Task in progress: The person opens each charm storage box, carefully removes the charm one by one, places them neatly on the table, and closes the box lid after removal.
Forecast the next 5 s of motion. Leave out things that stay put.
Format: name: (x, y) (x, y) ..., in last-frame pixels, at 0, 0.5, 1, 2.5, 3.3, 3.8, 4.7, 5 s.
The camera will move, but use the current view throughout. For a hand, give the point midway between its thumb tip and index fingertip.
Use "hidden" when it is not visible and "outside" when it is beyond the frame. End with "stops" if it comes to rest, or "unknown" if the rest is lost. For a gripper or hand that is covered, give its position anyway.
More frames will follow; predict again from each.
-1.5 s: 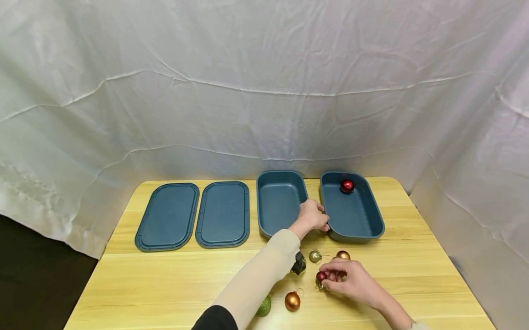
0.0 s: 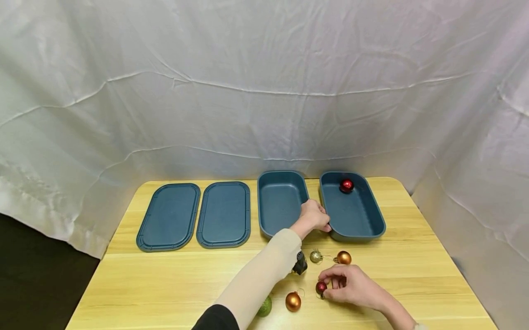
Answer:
large shiny red bauble: (346, 185) (346, 185) (345, 185) (340, 188) (344, 186) (346, 192) (354, 226) (353, 241)
right hand: (324, 285) (348, 208) (352, 181) (343, 187) (347, 185) (350, 192) (356, 227) (355, 242)

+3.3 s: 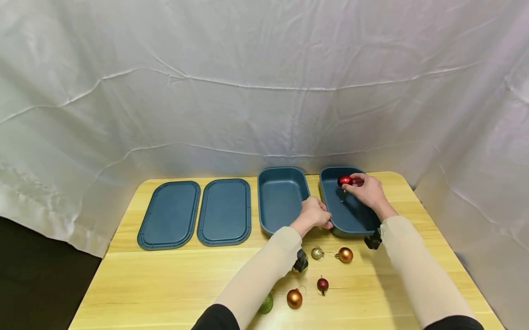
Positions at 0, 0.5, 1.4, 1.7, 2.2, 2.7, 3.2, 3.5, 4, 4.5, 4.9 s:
large shiny red bauble: (345, 182) (348, 188) (356, 223) (354, 238) (350, 260) (349, 273) (347, 279) (347, 279) (349, 280) (344, 281) (344, 281)
right hand: (348, 182) (351, 188) (358, 225) (357, 240) (352, 260) (352, 272) (349, 277) stops

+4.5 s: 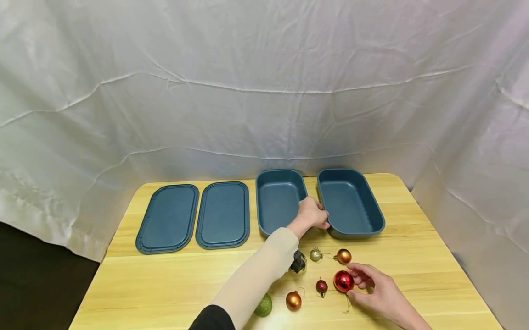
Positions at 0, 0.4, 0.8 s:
left hand: (327, 211) (326, 210) (309, 208)
right hand: (348, 278) (347, 279) (353, 257)

